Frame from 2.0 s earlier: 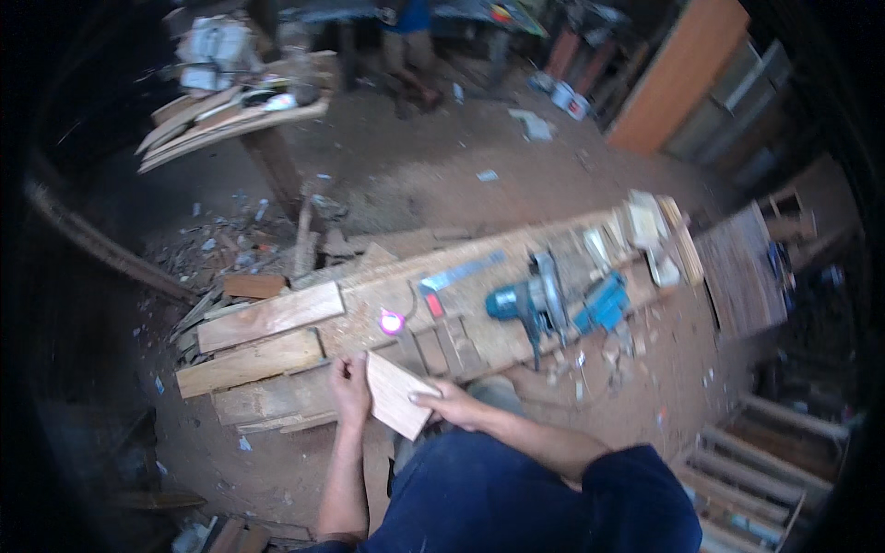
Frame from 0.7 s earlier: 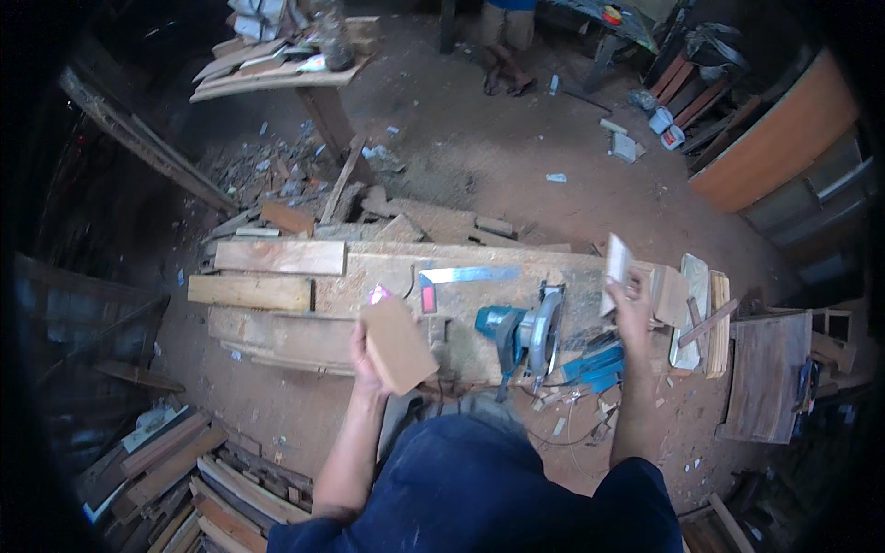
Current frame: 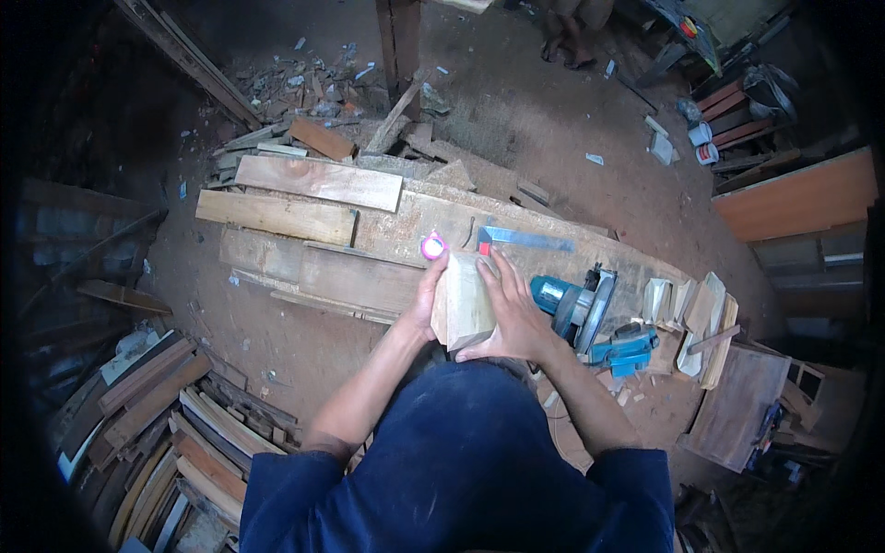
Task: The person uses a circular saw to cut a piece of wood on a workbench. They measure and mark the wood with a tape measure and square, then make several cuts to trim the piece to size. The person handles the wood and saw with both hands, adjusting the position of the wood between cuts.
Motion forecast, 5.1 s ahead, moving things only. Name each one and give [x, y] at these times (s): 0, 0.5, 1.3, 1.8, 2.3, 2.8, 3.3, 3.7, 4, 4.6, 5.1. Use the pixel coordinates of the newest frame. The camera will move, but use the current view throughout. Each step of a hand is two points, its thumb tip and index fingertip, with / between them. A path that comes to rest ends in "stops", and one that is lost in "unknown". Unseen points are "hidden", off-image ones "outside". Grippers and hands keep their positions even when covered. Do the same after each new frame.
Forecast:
short tan wood block: [451, 300] [451, 308] [478, 318] [492, 303] [506, 301] [497, 291] [494, 283] [488, 318] [484, 274] [538, 318] [516, 321]
short pale wood block: [472, 299] [460, 304] [491, 308] [509, 294] [524, 295] [514, 287] [512, 280] [510, 318] [512, 270] [560, 320] [724, 315]
left hand: [445, 253]/[483, 260] [456, 271]/[481, 281] [497, 319]/[501, 271] [513, 303]/[506, 256] [527, 300]/[507, 259] [515, 257]/[513, 261] [512, 251]/[512, 248] [508, 280]/[509, 284] [489, 237]/[496, 227] [547, 278]/[553, 277] [513, 278]/[521, 279]
right hand: [463, 357]/[486, 264] [450, 362]/[476, 262] [467, 355]/[508, 273] [477, 356]/[529, 277] [504, 327]/[510, 294] [501, 295]/[507, 282] [507, 294]/[526, 286] [551, 213]/[545, 193] [507, 281]/[522, 247] [531, 348]/[558, 315] [699, 326]/[725, 325]

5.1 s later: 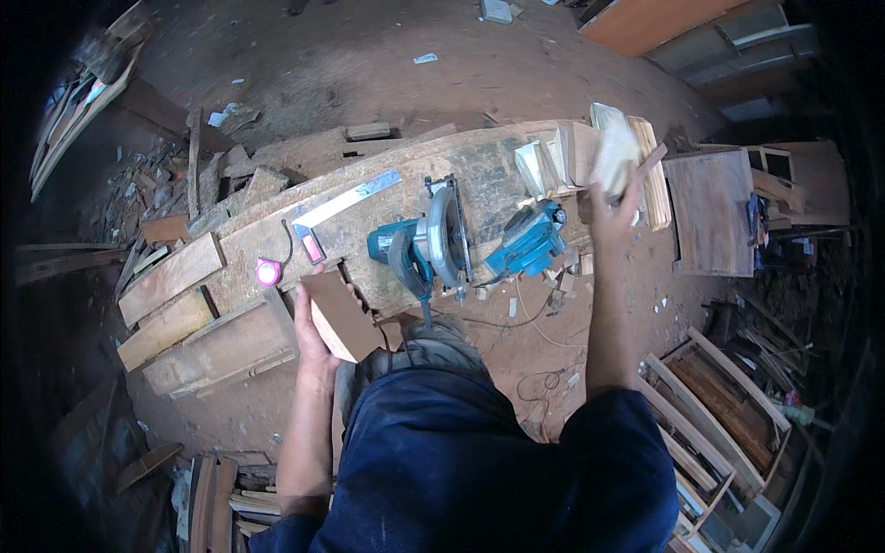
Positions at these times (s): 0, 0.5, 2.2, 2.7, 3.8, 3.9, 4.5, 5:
short tan wood block: [340, 314] [348, 319] [367, 308] [446, 211] [472, 191] stops
short pale wood block: [614, 155] [592, 151] stops
long pinkish plank with a knot: [170, 279] [170, 279] [170, 279] [170, 279] [170, 279] [170, 283] [174, 289] [162, 324]
left hand: [297, 284]/[325, 266] [304, 289]/[328, 270] [306, 326]/[324, 308] [236, 370]/[249, 369] [198, 306]/[184, 293] [203, 297]/[179, 263] [194, 290]/[184, 257] [164, 338]/[156, 312]
right hand: [589, 182]/[628, 164] [574, 170]/[607, 150] [384, 310]/[383, 297] [468, 223]/[458, 212] [427, 284]/[446, 262] [400, 307]/[416, 286] [370, 326]/[377, 312] [249, 332]/[258, 291]

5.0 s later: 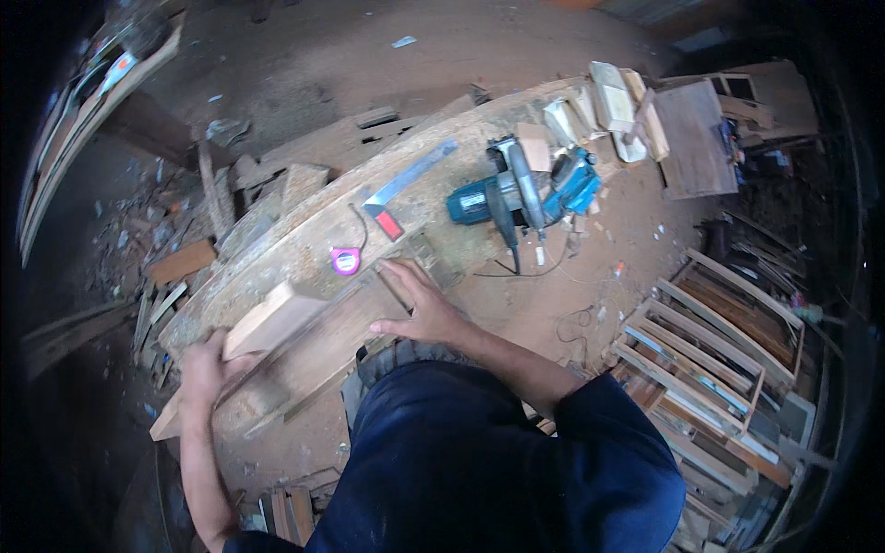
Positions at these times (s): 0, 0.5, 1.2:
long pinkish plank with a knot: [238, 351] [292, 384] [293, 375]
left hand: [253, 363]/[230, 338] [329, 368]/[315, 344] [244, 427]/[247, 441]
right hand: [380, 313]/[386, 264] [367, 334]/[361, 304] [373, 330]/[357, 305]

